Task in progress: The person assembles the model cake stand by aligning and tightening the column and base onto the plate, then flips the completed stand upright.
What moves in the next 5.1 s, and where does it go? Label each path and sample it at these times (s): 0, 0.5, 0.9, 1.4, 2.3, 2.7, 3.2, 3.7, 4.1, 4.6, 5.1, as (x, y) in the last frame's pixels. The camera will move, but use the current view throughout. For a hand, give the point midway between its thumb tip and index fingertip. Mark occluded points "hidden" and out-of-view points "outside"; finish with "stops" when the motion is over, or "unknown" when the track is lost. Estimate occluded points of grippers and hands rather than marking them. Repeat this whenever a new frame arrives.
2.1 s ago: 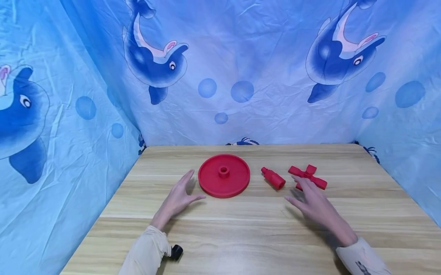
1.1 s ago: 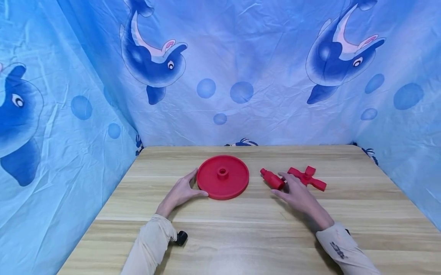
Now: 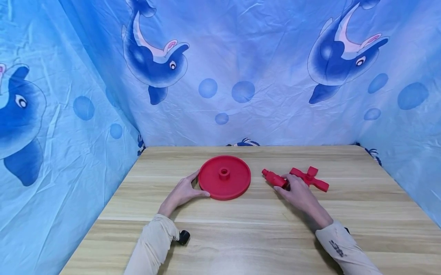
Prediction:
red cylindrical column: (275, 180) (274, 178) (275, 177) (275, 175) (264, 171) (258, 169) (252, 167) (247, 165) (241, 163) (236, 163) (232, 163)
right hand: (276, 184) (278, 182) (277, 179) (275, 175) (264, 171) (256, 169) (249, 167) (244, 164) (237, 163) (233, 162) (230, 161)

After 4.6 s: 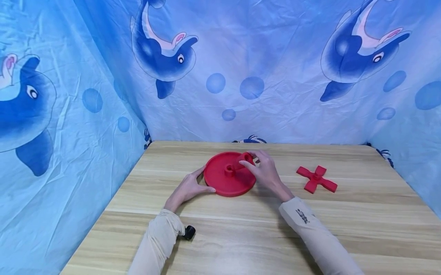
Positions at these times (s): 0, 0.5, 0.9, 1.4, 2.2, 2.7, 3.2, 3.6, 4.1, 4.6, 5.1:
red cylindrical column: (243, 160) (238, 160) (236, 160) (234, 159) (230, 161) stops
right hand: (239, 159) (236, 158) (233, 157) (230, 155) (224, 157) stops

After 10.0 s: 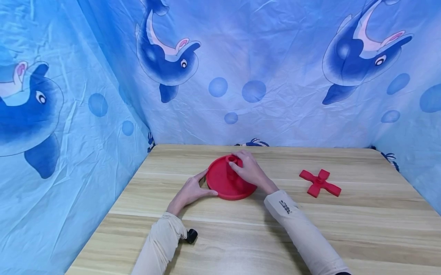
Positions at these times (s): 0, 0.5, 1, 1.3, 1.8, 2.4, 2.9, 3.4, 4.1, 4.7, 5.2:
right hand: (227, 160) (226, 160) (226, 160) (232, 161) (249, 163) (278, 163) (302, 165) (321, 173) (331, 186) (334, 193) (334, 192)

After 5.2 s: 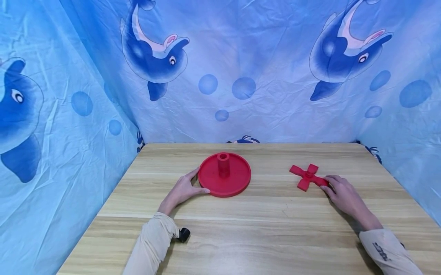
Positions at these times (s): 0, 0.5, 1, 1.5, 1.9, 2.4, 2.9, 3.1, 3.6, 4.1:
red cross-shaped base: (309, 176) (308, 175) (304, 172) (296, 167) (287, 163) (276, 160) (268, 159) (265, 158) (257, 157) (250, 156)
right hand: (322, 185) (322, 183) (319, 179) (310, 172) (301, 169) (289, 165) (280, 164) (278, 163) (270, 161) (262, 159)

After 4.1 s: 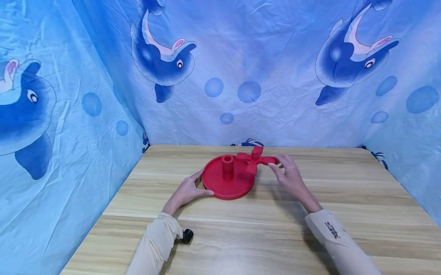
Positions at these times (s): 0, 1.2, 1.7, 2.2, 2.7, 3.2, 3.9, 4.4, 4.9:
red cross-shaped base: (255, 159) (237, 164) (230, 161) (228, 160) (227, 155) stops
right hand: (266, 162) (253, 163) (242, 161) (241, 159) (238, 160) (235, 162) (235, 164) (232, 167) (238, 165)

